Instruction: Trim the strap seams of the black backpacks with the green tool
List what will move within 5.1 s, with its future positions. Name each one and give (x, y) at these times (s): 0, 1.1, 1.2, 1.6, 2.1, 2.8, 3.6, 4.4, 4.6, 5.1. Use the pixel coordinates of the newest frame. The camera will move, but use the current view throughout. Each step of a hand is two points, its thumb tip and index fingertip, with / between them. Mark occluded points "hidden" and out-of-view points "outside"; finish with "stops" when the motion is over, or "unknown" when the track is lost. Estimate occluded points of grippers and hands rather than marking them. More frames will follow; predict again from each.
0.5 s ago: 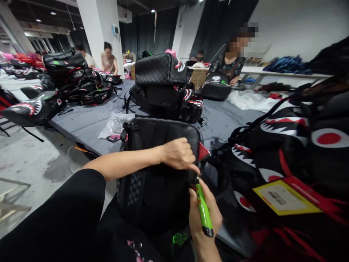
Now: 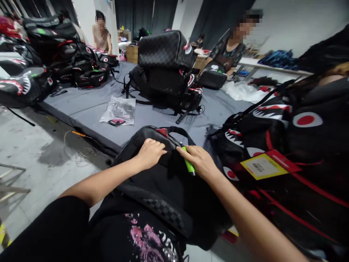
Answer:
green pen-shaped trimming tool: (188, 161) (179, 160) (180, 161) (178, 153) (188, 152) (175, 154) (175, 152) (169, 152) stops
black backpack with checkered straps and green stickers: (170, 186) (167, 174) (167, 173) (168, 168) (166, 168) (167, 167) (167, 168) (166, 166) stops
left hand: (168, 148)/(163, 149) (161, 151)/(174, 128) (162, 149)/(174, 129) (160, 150)/(176, 129) (161, 146)/(177, 132) (164, 147)/(178, 131) (159, 145)/(175, 130) (162, 146)/(176, 130) stops
right hand: (188, 151)/(179, 147) (170, 156)/(172, 147) (171, 156)/(174, 149) (171, 155)/(168, 149) (181, 152)/(180, 146) (171, 154)/(168, 150) (171, 153)/(167, 149) (165, 151)/(162, 148) stops

